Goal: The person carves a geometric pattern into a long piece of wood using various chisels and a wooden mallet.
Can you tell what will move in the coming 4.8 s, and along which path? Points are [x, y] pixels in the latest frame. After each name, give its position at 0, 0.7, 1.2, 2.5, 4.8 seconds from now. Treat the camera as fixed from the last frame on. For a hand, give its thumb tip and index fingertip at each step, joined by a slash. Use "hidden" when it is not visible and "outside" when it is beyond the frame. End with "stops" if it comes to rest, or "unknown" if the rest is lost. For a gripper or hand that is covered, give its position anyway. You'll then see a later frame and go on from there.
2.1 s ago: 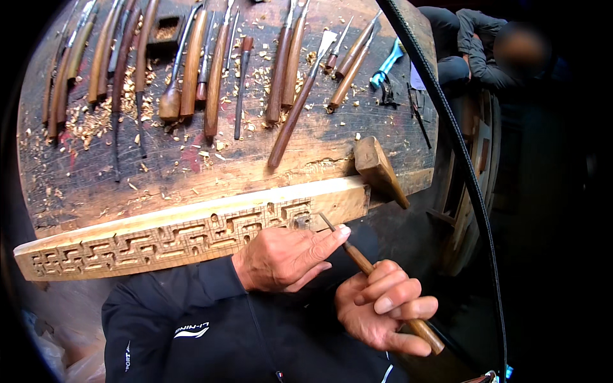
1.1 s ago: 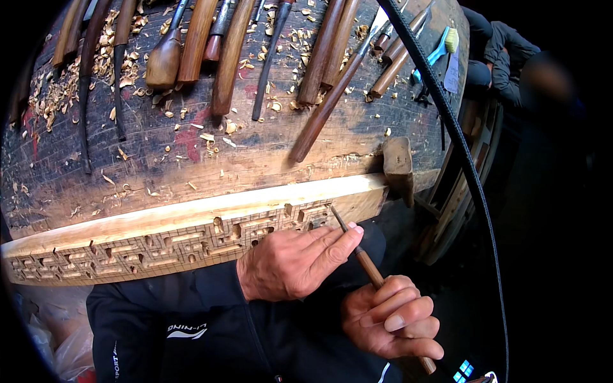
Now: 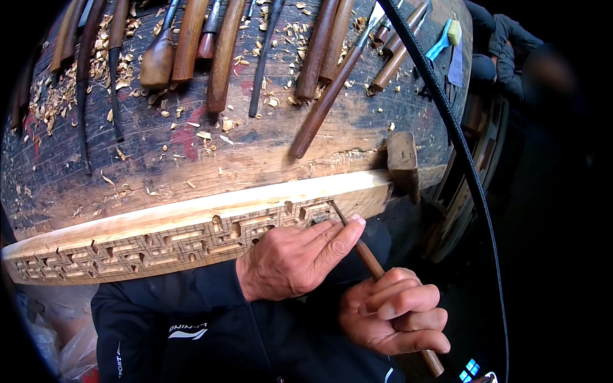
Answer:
narrow chisel with light brown handle: [380, 276] [397, 260] [386, 288] [390, 270] [382, 289]
left hand: [338, 250]/[361, 218] [329, 236]/[356, 207] [343, 258]/[369, 232] [340, 248]/[362, 213] [333, 263]/[356, 244]
right hand: [444, 351]/[396, 323] [466, 300]/[416, 282] [425, 380]/[416, 336] [449, 340]/[414, 304] [467, 324]/[420, 323]

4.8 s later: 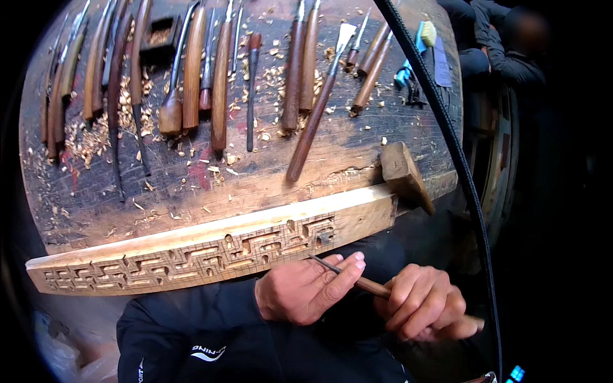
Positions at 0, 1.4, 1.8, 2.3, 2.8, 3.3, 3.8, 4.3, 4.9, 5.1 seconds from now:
long carved wooden board: [211, 249] [211, 249] [211, 249] [211, 249] [211, 249] [211, 249] [170, 208] [182, 228] [182, 226] [191, 255]
narrow chisel with light brown handle: [385, 292] [295, 249] [301, 252] [340, 241] [388, 251] [281, 92] [259, 99] stops
wide flat chisel with dark reddish handle: [321, 101] [321, 101] [321, 101] [321, 101] [321, 101] [321, 101] [324, 116] [331, 108] stops
left hand: [342, 275]/[356, 251] [257, 215]/[249, 185] [266, 217]/[254, 184] [253, 224]/[236, 200] [212, 260]/[173, 219] [121, 249]/[85, 227] [30, 241]/[21, 245] [24, 236]/[30, 244] [20, 267]/[24, 256] [33, 305]/[35, 302]
right hand: [481, 319]/[429, 324] [301, 277]/[295, 248] [300, 277]/[303, 252] [324, 244]/[316, 219] [354, 219]/[368, 205] [285, 97]/[275, 78] [317, 92]/[318, 85] [382, 184]/[389, 189] [404, 181]/[400, 182] [416, 219]/[411, 211]

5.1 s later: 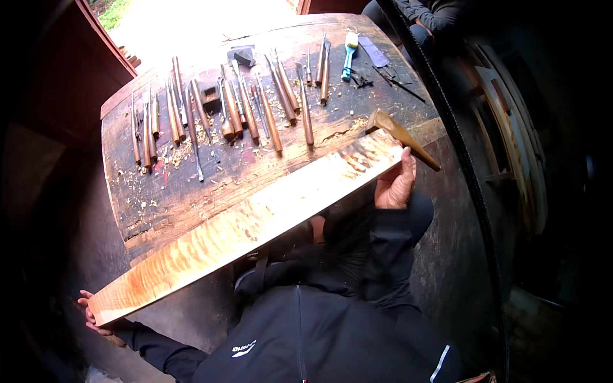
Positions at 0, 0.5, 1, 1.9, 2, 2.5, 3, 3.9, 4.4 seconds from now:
long carved wooden board: [249, 224] [252, 233] [228, 203] [245, 212] [245, 213] [239, 218] stops
narrow chisel with light brown handle: [268, 112] [268, 112] [268, 112] [268, 112] [268, 112] [268, 112] [268, 112] [268, 100] [171, 72]
wooden mallet: [402, 136] [402, 136] [402, 136] [388, 131] [385, 134] [426, 116] [437, 172] [399, 172] [400, 171]
left hand: [87, 321]/[91, 316] [87, 308]/[93, 304] [70, 259]/[79, 269] [233, 205]/[225, 190] [257, 205]/[247, 187] [263, 204]/[251, 187] [248, 155]/[243, 142] [269, 121]/[278, 111] [176, 79]/[174, 69]
right hand: [404, 152]/[399, 150] [400, 175]/[400, 167] [352, 136]/[366, 128] [385, 143]/[388, 118] [384, 147]/[388, 117] [412, 122]/[433, 95] [468, 156]/[436, 128] [427, 148]/[391, 130] [429, 150]/[392, 132]

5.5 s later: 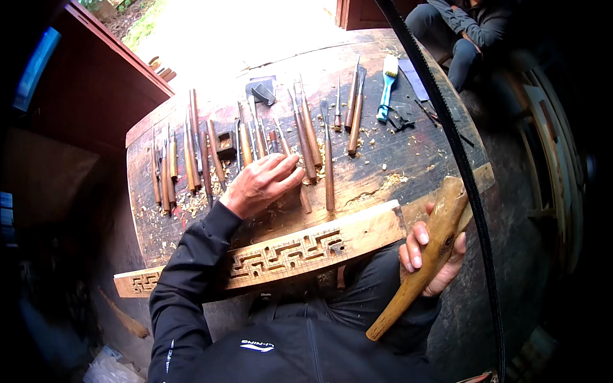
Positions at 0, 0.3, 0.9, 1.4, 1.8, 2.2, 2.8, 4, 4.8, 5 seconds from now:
wide flat chisel with dark reddish handle: [328, 156] [328, 156] [328, 156] [331, 155] [260, 178] [251, 195] [230, 178] [318, 306] [298, 295] [276, 272]
left hand: [284, 180]/[299, 168] [264, 168]/[276, 157] [311, 195]/[330, 186] [325, 190]/[342, 182] [221, 194]/[222, 152] [222, 196]/[222, 165] [261, 191]/[261, 181] [327, 283]/[328, 276] [323, 269]/[322, 259] [320, 251]/[316, 242]
right hand: [467, 235]/[430, 201] [470, 237]/[429, 200] [472, 238]/[428, 200] stops

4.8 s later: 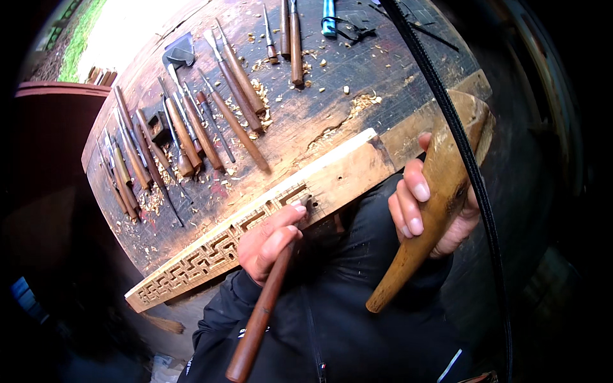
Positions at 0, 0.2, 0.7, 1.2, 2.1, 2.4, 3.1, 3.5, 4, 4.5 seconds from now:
wide flat chisel with dark reddish handle: [275, 278] [243, 258] [229, 229] [244, 239] [240, 207] [252, 186] [267, 155] [197, 211] [195, 209] [227, 224]
wooden mallet: [437, 196] [435, 197] [433, 201] [433, 203] [391, 187] [329, 209] [568, 210] [432, 115] [376, 139] [370, 139]
left hand: [301, 235]/[292, 227] [290, 215]/[280, 208] [282, 205]/[278, 198] [291, 203]/[289, 197] [291, 196]/[284, 185] [294, 192]/[291, 183] [298, 186]/[292, 184] [259, 200]/[247, 194] [254, 207]/[247, 197] [285, 208]/[265, 197]
right hand: [491, 186]/[419, 125] [488, 184]/[417, 124] [487, 175]/[410, 120] [487, 182]/[405, 120] [353, 250]/[356, 157] [324, 183]/[316, 130] unknown

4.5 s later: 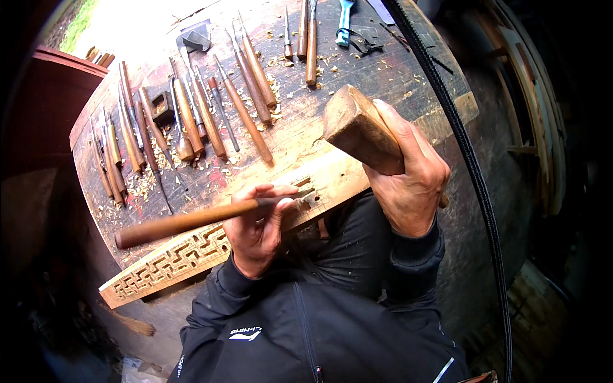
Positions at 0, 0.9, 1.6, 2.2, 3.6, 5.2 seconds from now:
wide flat chisel with dark reddish handle: [228, 212] [233, 213] [275, 194] [245, 170] [292, 163] [252, 174]
wooden mallet: [376, 140] [371, 143] [420, 158] [438, 220] [463, 232] [454, 229]
left hand: [286, 202]/[268, 188] [292, 200]/[284, 191] [305, 195]/[303, 192] [294, 184]/[292, 177] [305, 184]/[301, 178] [301, 187]/[297, 180]
right hand: [372, 150]/[383, 104] [368, 152]/[376, 106] [398, 154]/[433, 96] [434, 209]/[493, 170] [449, 207]/[527, 168] [439, 224]/[517, 169]

